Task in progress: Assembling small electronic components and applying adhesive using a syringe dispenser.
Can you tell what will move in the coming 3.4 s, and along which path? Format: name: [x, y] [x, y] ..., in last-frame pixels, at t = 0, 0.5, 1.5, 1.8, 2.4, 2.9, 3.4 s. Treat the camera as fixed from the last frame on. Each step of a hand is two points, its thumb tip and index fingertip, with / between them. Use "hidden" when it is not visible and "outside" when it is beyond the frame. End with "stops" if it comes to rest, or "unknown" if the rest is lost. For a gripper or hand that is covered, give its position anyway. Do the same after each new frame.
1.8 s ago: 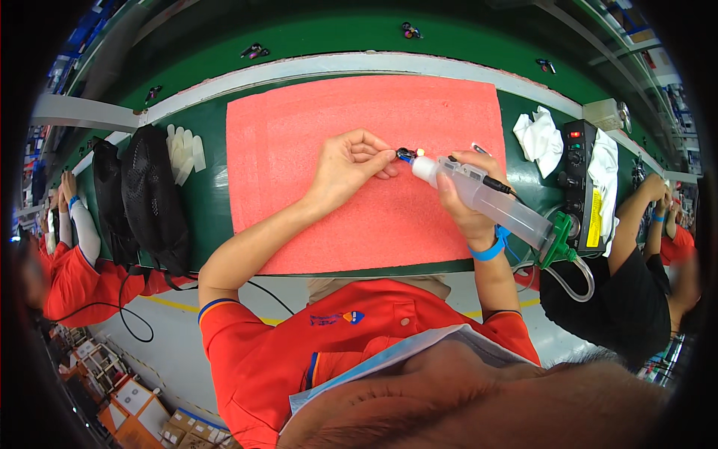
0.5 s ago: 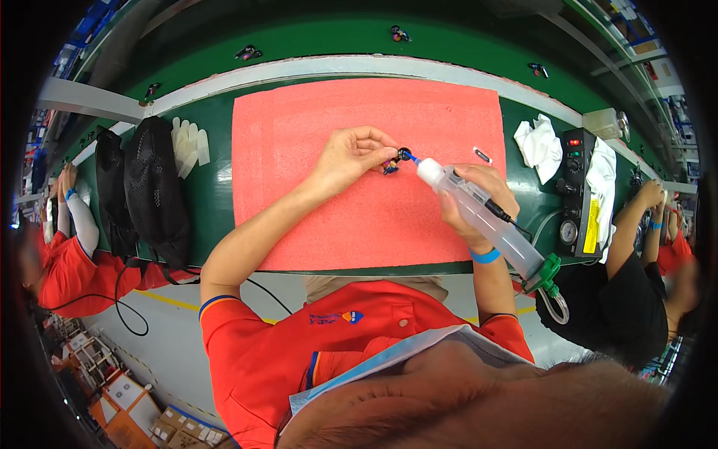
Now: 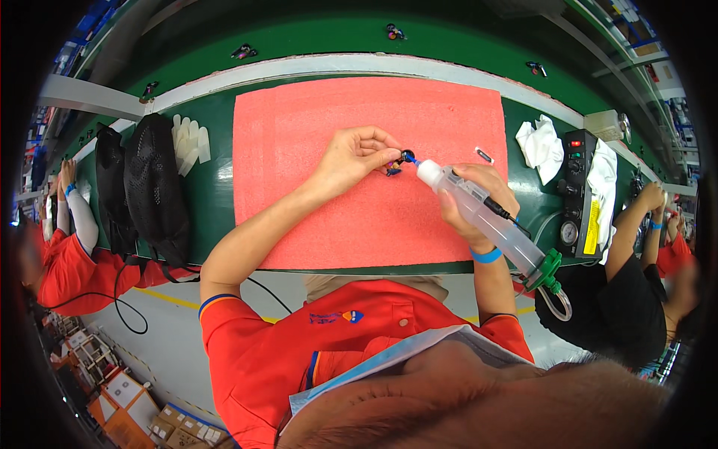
clear glue syringe with blue tip: [487, 218] [487, 218] [500, 223] stops
small black and magenta earbud assembly: [402, 161] [372, 100] [332, 31] [316, 32] [264, 42] stops
small black and magenta earbud assembly: [395, 33] [395, 33] [395, 33] [395, 33] [411, 34] [369, 109] [379, 107]
right hand: [443, 189]/[460, 168] [444, 191]/[461, 168] [466, 194]/[497, 168] [466, 190]/[498, 166] [462, 195]/[491, 171] [469, 190]/[497, 167] [469, 192]/[496, 168]

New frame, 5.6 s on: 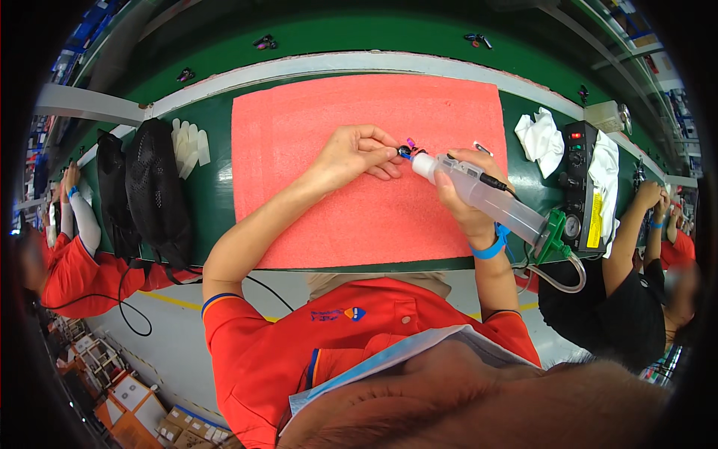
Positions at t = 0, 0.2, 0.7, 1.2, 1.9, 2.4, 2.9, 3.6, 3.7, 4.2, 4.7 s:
clear glue syringe with blue tip: [482, 198] [483, 196] [506, 208] [494, 213] [484, 206] [487, 205] [561, 198] [570, 200] [570, 198] [565, 195] [560, 197]
small black and magenta earbud assembly: hidden [409, 150] [410, 151] [397, 156] [398, 159] [399, 157] [365, 47] [340, 32] [338, 32] [311, 33] [311, 33]
black earbud assembly with stem: [478, 40] [478, 40] [478, 40] [478, 40] [478, 40] [478, 40] [478, 40] [478, 40] [478, 40] [463, 56] [448, 72]
right hand: [436, 173]/[455, 154] [437, 172]/[455, 153] [462, 186]/[491, 156] [450, 188]/[472, 163] [440, 183]/[459, 160] [444, 184]/[465, 156] [546, 170]/[555, 143] [564, 174]/[569, 150] [563, 175]/[568, 151] [552, 172]/[561, 147] [549, 171]/[557, 146]

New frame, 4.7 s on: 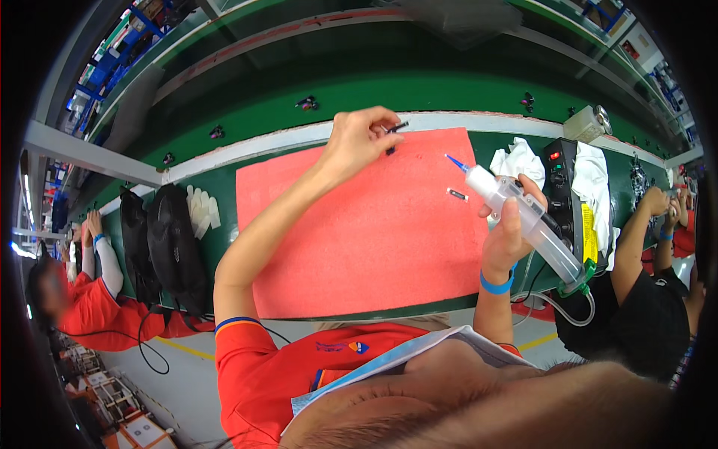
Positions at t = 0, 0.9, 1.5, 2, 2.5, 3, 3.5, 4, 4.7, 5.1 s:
clear glue syringe with blue tip: [527, 222] [459, 221] [464, 222] [469, 225] [549, 221] [551, 229] [529, 222] stops
black earbud assembly with stem: [392, 132] [370, 179] [369, 180] [370, 179] [375, 179] [362, 189] [373, 197] [387, 199] [391, 207] [384, 204]
left hand: [397, 138]/[394, 120] [381, 183]/[378, 171] [380, 184]/[379, 169] [379, 184]/[377, 170] [381, 180]/[380, 171] [378, 185]/[377, 172] [384, 197]/[385, 178] [389, 203]/[389, 183] [394, 216]/[394, 200] [392, 210]/[388, 197]
right hand: [510, 201]/[520, 173] [498, 189]/[506, 165] [497, 190]/[504, 165] [496, 191]/[502, 166] [559, 184]/[560, 174] [555, 194]/[539, 182] [529, 200]/[513, 199] [410, 202]/[408, 185] [408, 207]/[411, 201] [406, 205]/[406, 198]

